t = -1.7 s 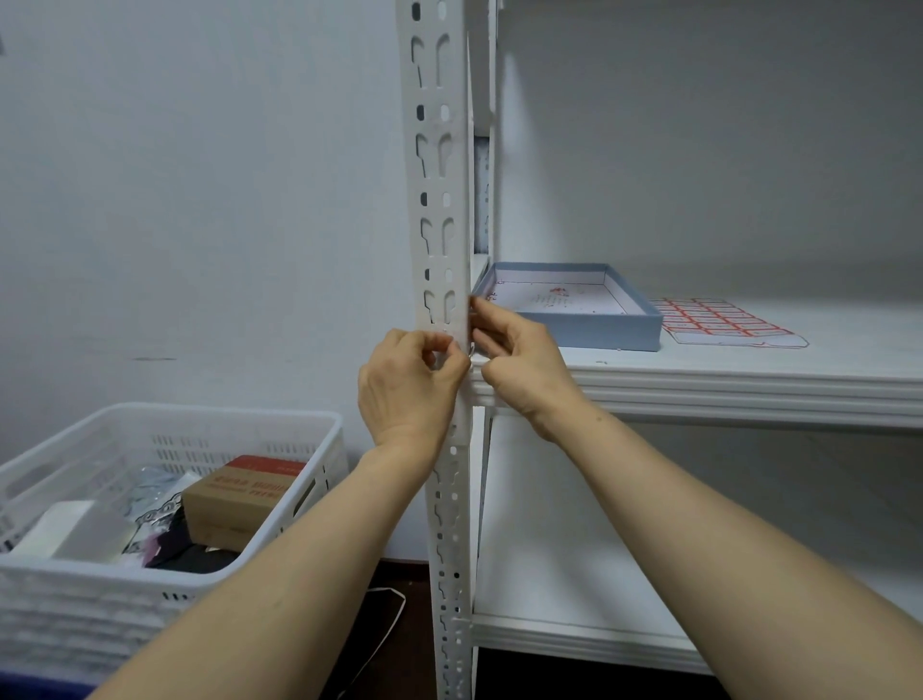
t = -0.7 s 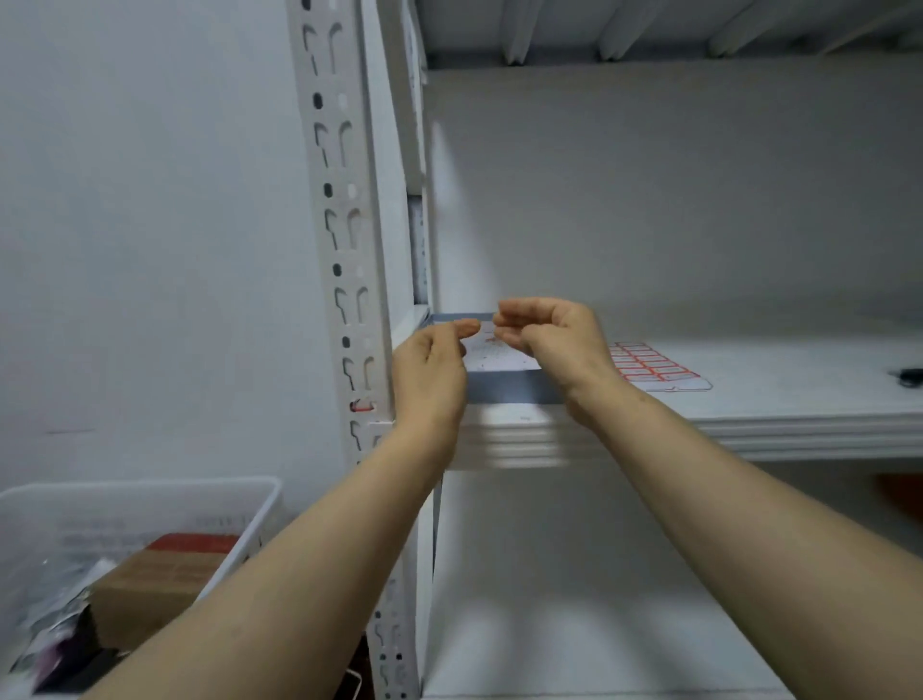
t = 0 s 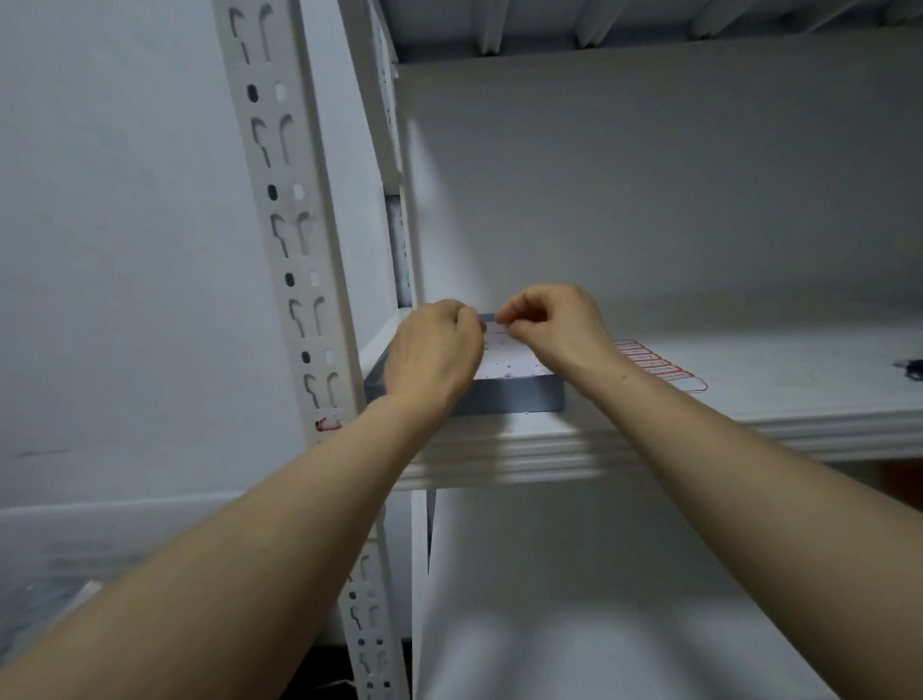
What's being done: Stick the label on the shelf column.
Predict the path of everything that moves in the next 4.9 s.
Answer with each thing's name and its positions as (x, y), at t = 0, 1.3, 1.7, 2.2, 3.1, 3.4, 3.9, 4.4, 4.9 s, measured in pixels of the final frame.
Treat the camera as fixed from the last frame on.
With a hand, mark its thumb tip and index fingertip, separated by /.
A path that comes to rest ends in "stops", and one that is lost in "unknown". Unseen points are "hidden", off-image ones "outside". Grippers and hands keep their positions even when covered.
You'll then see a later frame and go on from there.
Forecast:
left hand: (461, 305)/(485, 328) (330, 416)/(338, 406) (326, 424)/(337, 401) (324, 429)/(341, 403) (322, 428)/(335, 409) (322, 429)/(338, 401) (323, 436)/(337, 395) (327, 440)/(332, 391) (327, 444)/(336, 390)
right hand: (509, 324)/(493, 320) (360, 422)/(341, 370) (357, 429)/(343, 371) (357, 437)/(344, 370) (360, 443)/(342, 370) (357, 446)/(338, 374) (348, 448)/(332, 378) (353, 452)/(327, 379) (348, 452)/(334, 372)

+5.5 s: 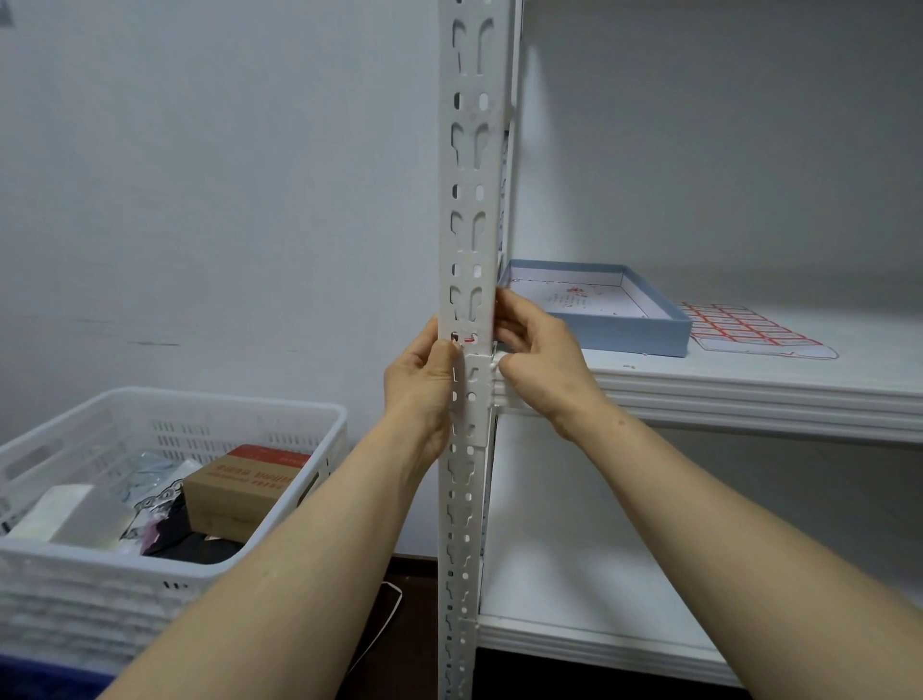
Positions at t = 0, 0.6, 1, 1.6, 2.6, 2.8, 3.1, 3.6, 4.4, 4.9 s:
left hand: (456, 357)/(471, 306) (456, 365)/(468, 312) (415, 335)/(424, 312) (451, 355)/(446, 354) (583, 290)/(575, 289) (609, 263)/(591, 249) (624, 221)/(620, 271) (622, 268)/(599, 269) (602, 273)/(602, 274) (616, 247)/(595, 244)
right hand: (494, 366)/(477, 288) (492, 366)/(479, 287) (539, 336)/(526, 285) (516, 348)/(499, 317) (619, 282)/(597, 247) (665, 262)/(636, 236) (656, 253)/(628, 238) (623, 263)/(631, 262) (650, 272)/(626, 256) (623, 251)/(613, 236)

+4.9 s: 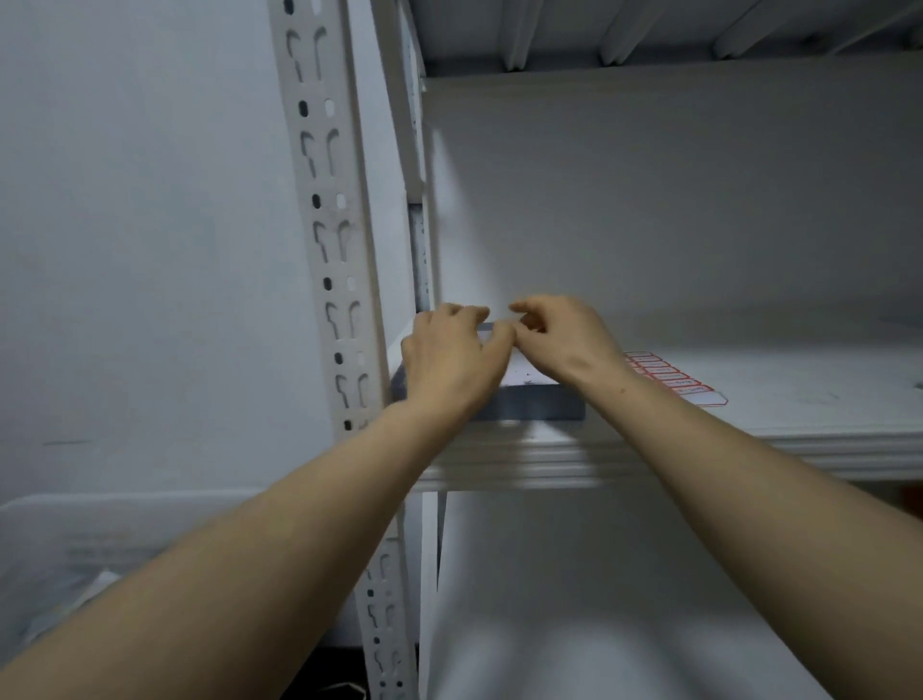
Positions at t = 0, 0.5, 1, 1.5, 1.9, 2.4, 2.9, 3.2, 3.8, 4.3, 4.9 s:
left hand: (499, 321)/(486, 315) (302, 383)/(351, 385) (324, 395)/(378, 393) (320, 395)/(371, 388) (319, 395)/(373, 389) (322, 397)/(374, 388) (331, 403)/(383, 396) (366, 445)/(363, 404) (363, 434)/(364, 411) stops
right hand: (510, 322)/(503, 306) (375, 413)/(393, 364) (342, 431)/(364, 375) (351, 421)/(371, 386) (332, 431)/(362, 387) (356, 434)/(378, 410) (360, 436)/(368, 411) (375, 443)/(353, 400) (371, 440)/(350, 395) (370, 444)/(352, 397) (364, 449)/(353, 398)

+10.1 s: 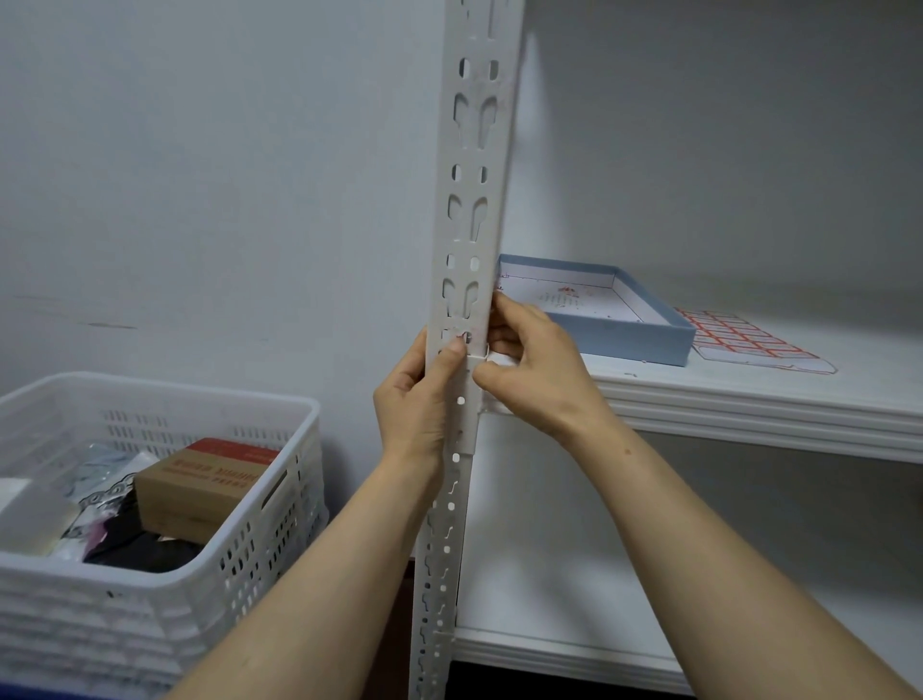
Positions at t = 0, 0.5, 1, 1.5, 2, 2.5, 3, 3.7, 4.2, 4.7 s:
small red-bordered white label: (463, 338) (463, 337) (461, 337) (462, 338) (462, 338) (455, 335) (454, 333) (458, 332) (511, 282) (632, 248)
left hand: (462, 341)/(464, 316) (465, 341)/(462, 317) (463, 339)/(462, 315) (465, 340)/(459, 320) (459, 346)/(462, 320) (441, 335)/(448, 326) (441, 341)/(449, 328) (443, 339)/(450, 330) (444, 345)/(425, 322) (637, 257)/(622, 214)
right hand: (471, 360)/(457, 303) (469, 362)/(455, 306) (471, 359)/(456, 304) (468, 360)/(454, 307) (475, 330)/(477, 301) (479, 325)/(477, 336) (480, 327)/(474, 328) (478, 314)/(480, 323) (515, 275)/(508, 292) (634, 251)/(619, 253)

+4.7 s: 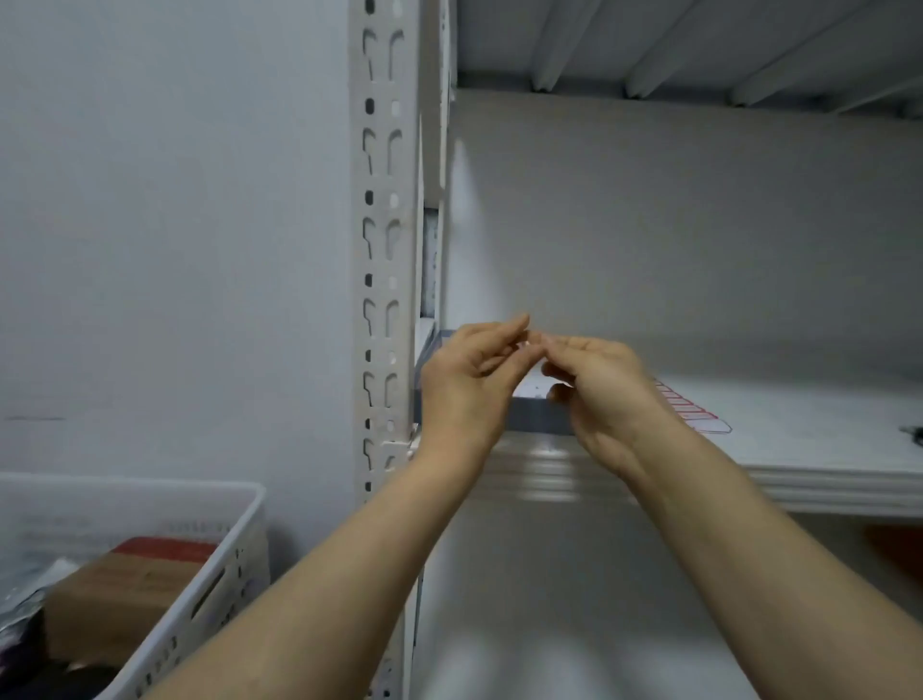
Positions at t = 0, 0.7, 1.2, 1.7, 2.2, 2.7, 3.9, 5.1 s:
left hand: (535, 346)/(521, 309) (526, 320)/(510, 355) (511, 361)/(521, 346) (543, 344)/(528, 366) (374, 426)/(362, 379) (349, 382)/(404, 400) stops
right hand: (536, 339)/(520, 344) (556, 333)/(545, 329) (565, 356)/(547, 344) (570, 350)/(550, 353) (415, 418)/(421, 390) (398, 428)/(396, 394) (391, 417)/(394, 397) (395, 423)/(396, 394)

